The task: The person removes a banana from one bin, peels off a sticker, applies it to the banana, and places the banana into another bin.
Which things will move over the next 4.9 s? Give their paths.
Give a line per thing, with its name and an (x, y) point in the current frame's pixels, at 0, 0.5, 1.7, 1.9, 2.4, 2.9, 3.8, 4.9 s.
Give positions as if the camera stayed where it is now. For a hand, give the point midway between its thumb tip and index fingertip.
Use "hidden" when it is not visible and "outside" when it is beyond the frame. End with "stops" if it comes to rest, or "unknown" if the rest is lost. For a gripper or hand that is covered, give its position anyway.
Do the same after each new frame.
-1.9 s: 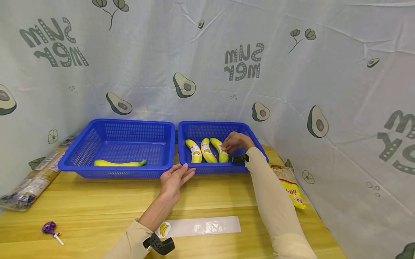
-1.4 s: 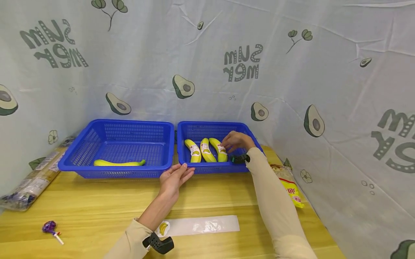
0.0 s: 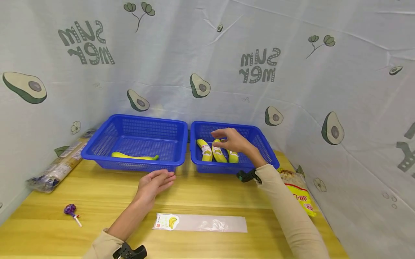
yellow banana: (134, 158) (134, 158) (134, 158) (135, 157) (136, 155) (140, 150) (140, 150) (143, 142)
left hand: (175, 173) (154, 169) (106, 159) (102, 155) stops
right hand: (219, 140) (194, 140) (138, 157) (136, 159) (128, 153) (143, 140) (153, 148) (157, 141)

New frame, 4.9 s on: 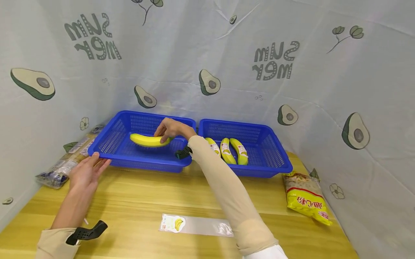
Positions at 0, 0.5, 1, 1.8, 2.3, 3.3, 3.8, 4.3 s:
yellow banana: (150, 141) (157, 137) (166, 136) (180, 158) (185, 174) (195, 198) stops
left hand: (105, 152) (106, 153) (105, 154) (111, 160) (147, 170) (182, 192) (183, 196) (179, 200)
right hand: (163, 140) (171, 136) (182, 136) (199, 159) (206, 177) (215, 200) stops

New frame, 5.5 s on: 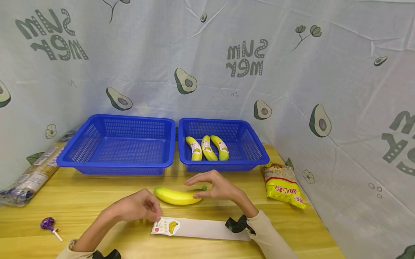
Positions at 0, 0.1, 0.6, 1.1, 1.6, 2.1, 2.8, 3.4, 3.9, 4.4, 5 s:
banana label sticker: (167, 227) (169, 227) (184, 221) (187, 212) (187, 212) (184, 210) (187, 210) (186, 203) (181, 202) (180, 197) (180, 196)
white sticker backing strip: (201, 229) (203, 227) (214, 222) (215, 208) (215, 208) (213, 213) (212, 212) (207, 233) (204, 232) stops
left hand: (165, 222) (168, 221) (184, 214) (187, 207) (185, 205) (183, 201) (180, 207) (174, 223) (179, 206) (178, 195) (178, 194)
right hand: (196, 194) (195, 196) (187, 213) (190, 210) (193, 210) (201, 207) (204, 208) (204, 203) (197, 197) (195, 192) (195, 192)

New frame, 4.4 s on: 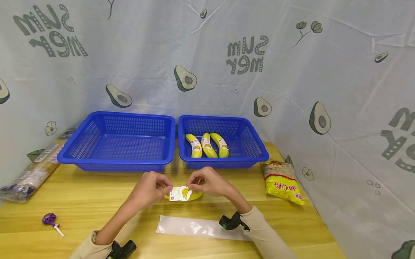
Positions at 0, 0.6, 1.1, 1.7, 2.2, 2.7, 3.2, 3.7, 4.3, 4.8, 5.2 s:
yellow banana: (179, 196) (179, 196) (179, 196) (180, 195) (180, 194) (180, 194) (180, 194) (181, 197) (188, 200) (202, 191) (210, 174)
banana label sticker: (180, 194) (180, 193) (181, 192) (181, 195) (180, 194) (181, 194) (182, 194) (183, 197) (187, 200) (201, 189) (209, 170)
left hand: (178, 192) (178, 191) (179, 190) (186, 194) (185, 197) (182, 197) (176, 193) (178, 195) (185, 194) (184, 179) (192, 166)
right hand: (195, 190) (195, 189) (195, 188) (188, 194) (189, 196) (192, 196) (193, 197) (193, 200) (192, 197) (207, 186) (217, 168)

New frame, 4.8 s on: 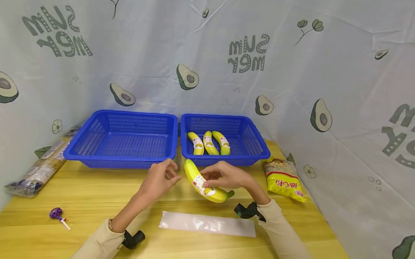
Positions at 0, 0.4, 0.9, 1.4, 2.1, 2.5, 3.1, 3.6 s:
yellow banana: (204, 186) (212, 170) (221, 147) (224, 135) (229, 133) (231, 137) (234, 142) (234, 144)
banana label sticker: (203, 186) (211, 167) (220, 144) (221, 132) (227, 128) (229, 133) (233, 140) (232, 142)
left hand: (186, 176) (194, 163) (197, 159) (195, 156) stops
right hand: (209, 183) (218, 165) (228, 142) (229, 129) (236, 127) (238, 133) (241, 141) (242, 143)

